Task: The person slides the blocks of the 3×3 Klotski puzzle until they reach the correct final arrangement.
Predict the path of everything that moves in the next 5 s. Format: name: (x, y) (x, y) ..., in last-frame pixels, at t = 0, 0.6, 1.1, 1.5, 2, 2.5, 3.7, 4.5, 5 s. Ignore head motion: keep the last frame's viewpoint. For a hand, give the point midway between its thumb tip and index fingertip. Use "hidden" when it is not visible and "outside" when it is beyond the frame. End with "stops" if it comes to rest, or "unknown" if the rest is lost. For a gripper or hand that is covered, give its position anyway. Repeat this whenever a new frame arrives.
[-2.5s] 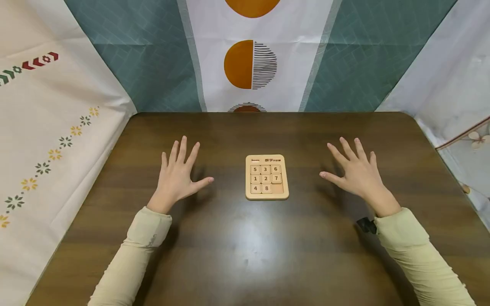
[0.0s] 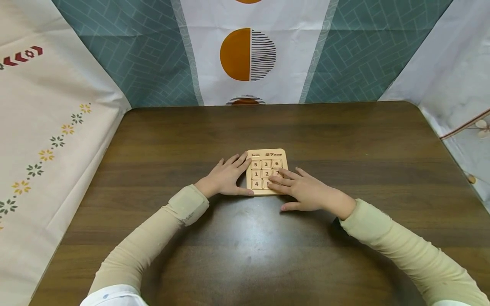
wooden tile numbered 2: (267, 173) (267, 173) (267, 173) (267, 173) hidden hidden (267, 186) stops
wooden tile numbered 8: (268, 184) (269, 184) (274, 184) (278, 185) hidden hidden hidden hidden hidden

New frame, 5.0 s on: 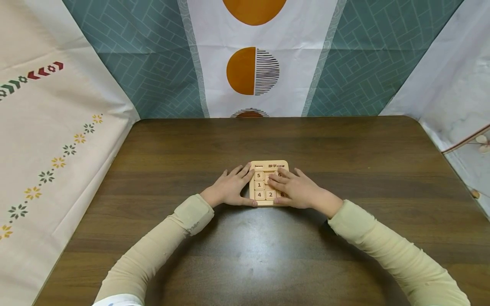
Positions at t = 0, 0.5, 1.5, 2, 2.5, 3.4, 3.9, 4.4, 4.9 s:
wooden tile numbered 5: (259, 176) (259, 176) (259, 176) (262, 176) (264, 176) (269, 176) stops

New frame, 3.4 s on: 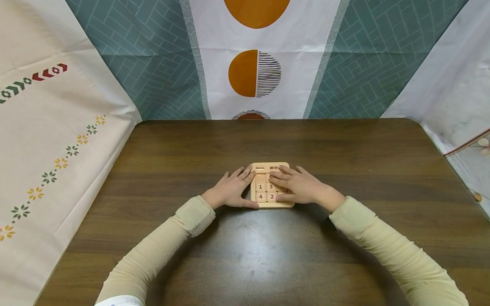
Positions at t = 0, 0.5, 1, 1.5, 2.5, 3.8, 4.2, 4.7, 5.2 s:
wooden tile numbered 4: (260, 196) (260, 196) (260, 196) (260, 196) (260, 196) (260, 195) (261, 188) stops
right hand: (269, 189) (262, 199) unknown

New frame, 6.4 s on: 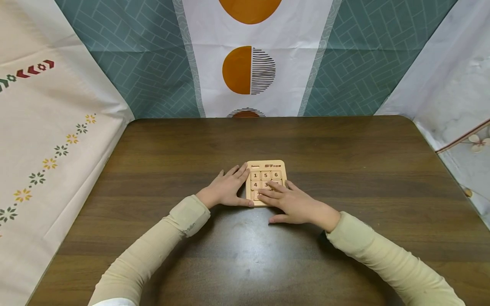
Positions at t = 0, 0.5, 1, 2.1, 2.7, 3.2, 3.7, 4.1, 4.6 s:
wooden tile numbered 7: (276, 184) (276, 184) (276, 184) (276, 184) (276, 184) (277, 189) (277, 194) (278, 195) hidden
wooden tile numbered 8: hidden hidden (277, 195) hidden (267, 196) stops

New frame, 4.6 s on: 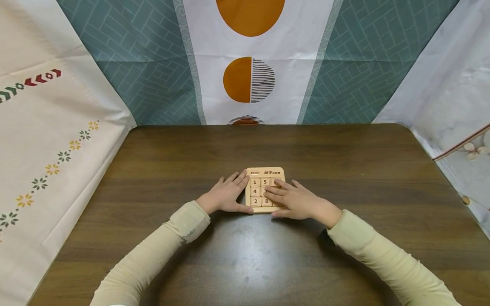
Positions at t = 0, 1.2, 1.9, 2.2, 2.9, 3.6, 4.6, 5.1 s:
wooden tile numbered 4: (255, 191) (255, 191) (256, 192) (262, 192) stops

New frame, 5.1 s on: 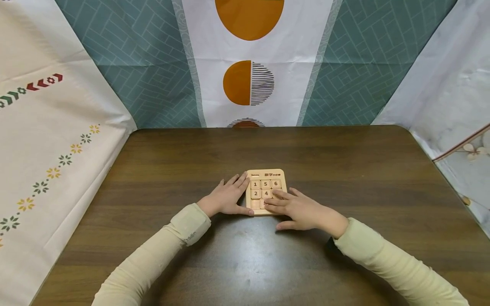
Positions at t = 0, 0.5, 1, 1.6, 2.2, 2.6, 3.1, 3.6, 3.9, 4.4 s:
wooden tile numbered 3: (276, 193) (276, 193) (276, 193) (276, 193) (276, 193) (277, 193) (277, 194) (267, 194) stops
wooden tile numbered 4: (266, 194) (266, 194) (266, 195) (267, 197) (267, 203) stops

